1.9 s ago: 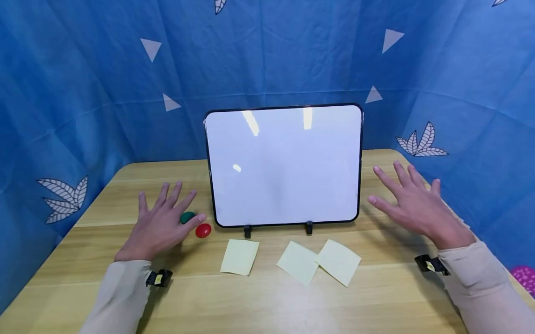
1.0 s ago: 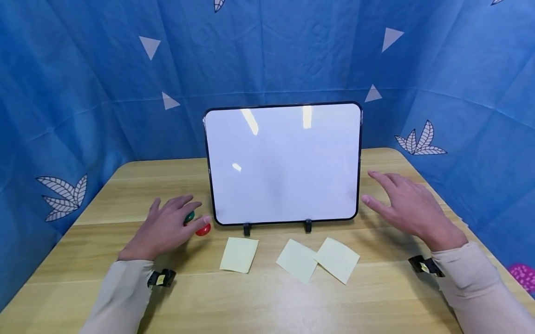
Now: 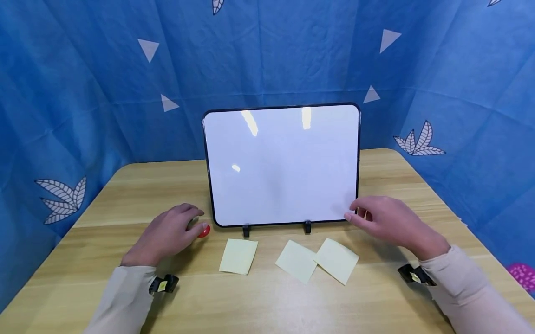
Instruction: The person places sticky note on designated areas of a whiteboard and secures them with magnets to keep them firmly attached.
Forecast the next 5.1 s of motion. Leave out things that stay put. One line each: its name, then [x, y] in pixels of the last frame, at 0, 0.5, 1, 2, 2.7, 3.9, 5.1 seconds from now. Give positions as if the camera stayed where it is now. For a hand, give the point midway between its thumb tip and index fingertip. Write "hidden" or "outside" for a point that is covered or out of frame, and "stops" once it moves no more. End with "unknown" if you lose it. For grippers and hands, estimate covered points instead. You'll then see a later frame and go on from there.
pale yellow sticky note: [337, 261] [337, 261] [337, 262] [334, 259] [336, 258] [331, 246] [328, 227]
left hand: [200, 222] [200, 225] [200, 229] stops
right hand: [345, 218] [328, 238] [327, 248] [326, 246] [332, 245] [330, 234] [331, 221]

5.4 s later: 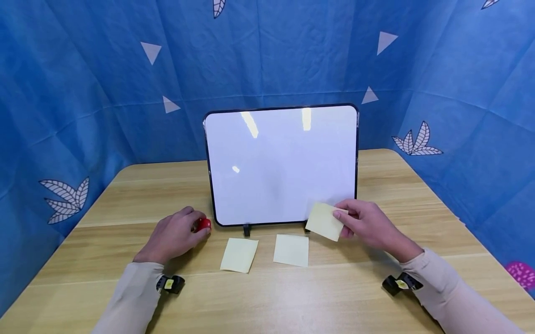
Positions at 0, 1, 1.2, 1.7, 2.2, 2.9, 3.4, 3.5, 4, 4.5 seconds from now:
pale yellow sticky note: [326, 222] [332, 207] [334, 203] [332, 202] [332, 196] [331, 180] [334, 174] stops
round red magnet: [204, 225] [203, 220] [204, 218] [203, 212] [207, 207] [218, 202] [229, 195] [230, 194] [236, 189] [248, 182]
left hand: [202, 228] [202, 223] [202, 220] [202, 215] [206, 210] [216, 205] [228, 198] [229, 197] [237, 192] [249, 185]
right hand: [331, 217] [337, 204] [339, 203] [340, 201] [340, 194] [339, 178] [341, 170] stops

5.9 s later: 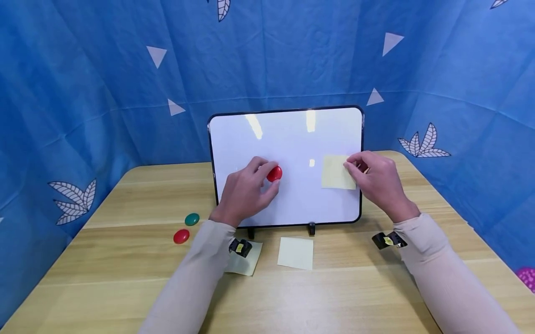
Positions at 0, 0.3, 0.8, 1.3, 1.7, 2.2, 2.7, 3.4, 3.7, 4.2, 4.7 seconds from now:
round red magnet: [274, 173] [282, 171] [300, 168] [315, 165] [320, 160] [333, 155] stops
left hand: [275, 176] [283, 172] [299, 171] [315, 168] [320, 162] [332, 155] [335, 155] [336, 156] [336, 158] [325, 160] [314, 166]

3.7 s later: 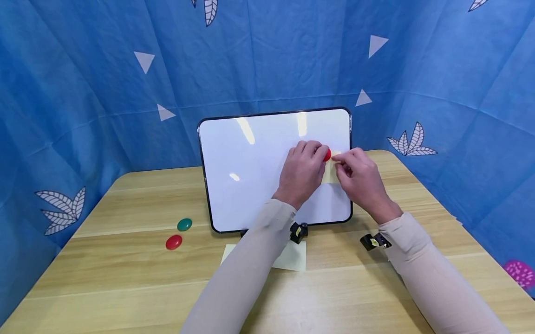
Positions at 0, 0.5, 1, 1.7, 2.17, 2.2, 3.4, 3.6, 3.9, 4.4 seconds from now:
left hand: [325, 158] [315, 161] [304, 167] [285, 192] [272, 199] [272, 199] [239, 207] [231, 205] [214, 197] [192, 196]
right hand: [332, 163] [334, 164] [329, 167] [299, 196] [289, 215] [289, 216] [284, 242] [283, 243] [282, 245] [283, 249]

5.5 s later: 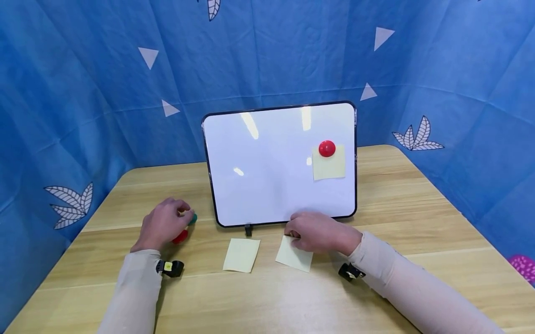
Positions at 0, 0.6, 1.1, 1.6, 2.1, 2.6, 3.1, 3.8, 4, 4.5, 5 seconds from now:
pale yellow sticky note: [295, 254] [294, 253] [293, 253] [293, 252] [291, 252] [291, 251] [289, 249] [286, 246] [285, 244] [283, 233] [284, 226]
round green magnet: [191, 219] [191, 218] [191, 218] [191, 218] [190, 218] [190, 217] [191, 213] [191, 211] [191, 210] [190, 207] [193, 203]
left hand: [186, 214] [188, 217] [188, 218] [187, 218] [187, 218] [186, 216] [188, 213] [190, 211] [189, 211] [189, 207] [191, 203]
right hand: [288, 243] [285, 242] [288, 240] [286, 239] [289, 239] [290, 237] [289, 235] [286, 233] [286, 232] [284, 222] [285, 215]

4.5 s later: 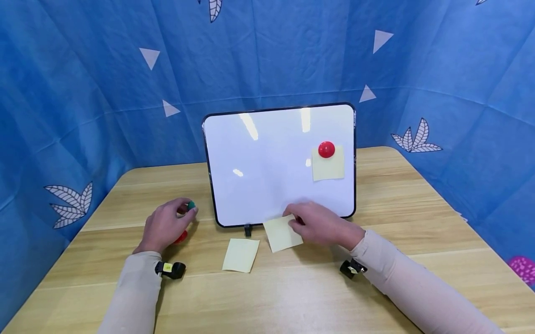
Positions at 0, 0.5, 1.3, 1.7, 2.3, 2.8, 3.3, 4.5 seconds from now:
pale yellow sticky note: [283, 233] [284, 226] [287, 215] [287, 213] [291, 207] [294, 199] [294, 195] [290, 169]
round green magnet: [191, 206] [193, 202] [196, 197] [199, 198] [203, 198] [208, 192] [202, 185] [215, 177]
left hand: [189, 207] [191, 203] [194, 198] [197, 198] [202, 198] [207, 193] [200, 186] [214, 177]
right hand: [284, 222] [284, 215] [289, 208] [290, 205] [295, 198] [299, 192] [299, 188] [295, 158]

